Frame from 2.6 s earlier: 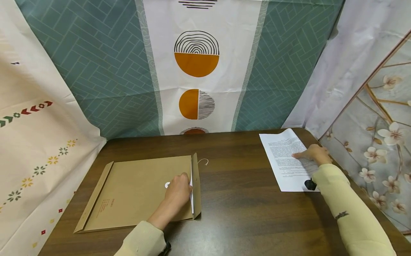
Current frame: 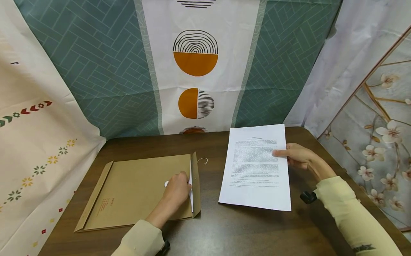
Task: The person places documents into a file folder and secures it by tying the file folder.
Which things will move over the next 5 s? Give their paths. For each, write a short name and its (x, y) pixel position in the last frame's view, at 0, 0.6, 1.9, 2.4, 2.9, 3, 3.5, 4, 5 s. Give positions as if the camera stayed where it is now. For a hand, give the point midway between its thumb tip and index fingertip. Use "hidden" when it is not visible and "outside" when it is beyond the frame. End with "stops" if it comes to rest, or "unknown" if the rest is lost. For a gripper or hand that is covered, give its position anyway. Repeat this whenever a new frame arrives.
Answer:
white printed document: (256, 166) (247, 147) (225, 155) (220, 156) (213, 165) (213, 165) (214, 165) (218, 163) (223, 162)
right hand: (268, 153) (263, 141) (240, 151) (235, 158) (233, 154) (236, 149) (240, 142) (243, 144) (249, 146)

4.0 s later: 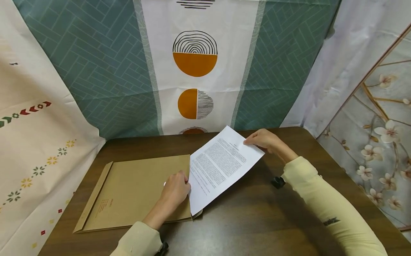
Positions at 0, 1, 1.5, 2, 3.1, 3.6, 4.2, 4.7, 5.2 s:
white printed document: (218, 164) (223, 163) (206, 178) (198, 182) (194, 182) (193, 183) (190, 183) (190, 182) hidden
right hand: (242, 144) (248, 146) (236, 169) (222, 179) (196, 180) (197, 186) (190, 187) (187, 184) (198, 166)

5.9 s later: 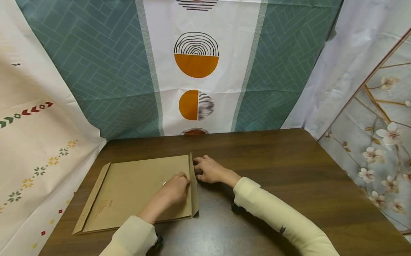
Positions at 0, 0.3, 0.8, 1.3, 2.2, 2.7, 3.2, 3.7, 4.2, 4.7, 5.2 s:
brown string-tie file folder: (140, 193) (139, 193) (138, 193) (139, 193) (161, 197) (166, 199) (173, 200) (172, 200) (184, 203) (186, 205) (187, 205)
left hand: (185, 187) (182, 186) (181, 188) (183, 183) (192, 176) (193, 174) (192, 170) (192, 169) (194, 164) (185, 164) (189, 160)
right hand: (192, 174) (193, 186) (187, 193) (188, 194) (206, 173) (203, 177) (207, 176) (212, 180) (214, 177) (214, 172) (211, 168)

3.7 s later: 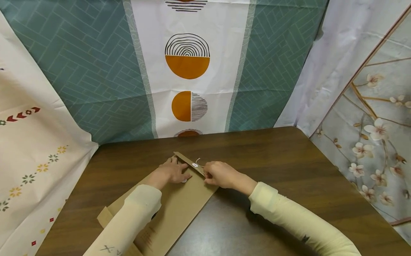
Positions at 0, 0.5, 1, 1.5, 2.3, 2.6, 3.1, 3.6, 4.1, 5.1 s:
brown string-tie file folder: (167, 203) (179, 205) (182, 207) (183, 207) (192, 205) (202, 198) stops
left hand: (187, 170) (189, 166) (179, 165) (183, 161) (182, 168) (183, 169) (185, 170) (185, 170) (186, 169) (192, 168)
right hand: (206, 181) (208, 177) (208, 173) (205, 168) (221, 167) (220, 160) (226, 164) (213, 166) (211, 162) (211, 172)

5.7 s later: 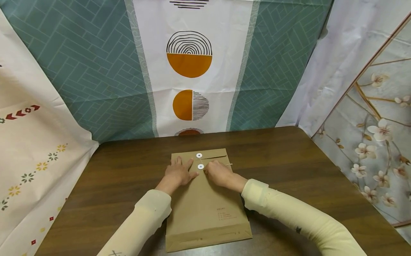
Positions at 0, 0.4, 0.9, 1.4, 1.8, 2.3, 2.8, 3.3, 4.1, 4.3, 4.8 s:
left hand: (193, 166) (193, 166) (189, 168) (184, 170) stops
right hand: (206, 175) (199, 173) (193, 175) (183, 168) (182, 158) (189, 154) (193, 152) (191, 152) (203, 156) (205, 159) (212, 169)

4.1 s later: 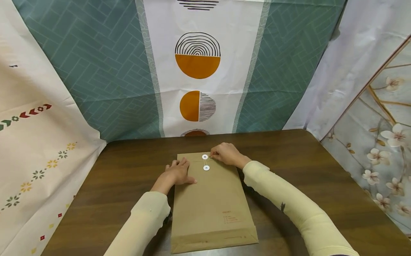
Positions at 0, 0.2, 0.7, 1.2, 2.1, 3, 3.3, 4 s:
right hand: (209, 157) (211, 161) (218, 171) (215, 178) (202, 177) (199, 162) (204, 161) (212, 172)

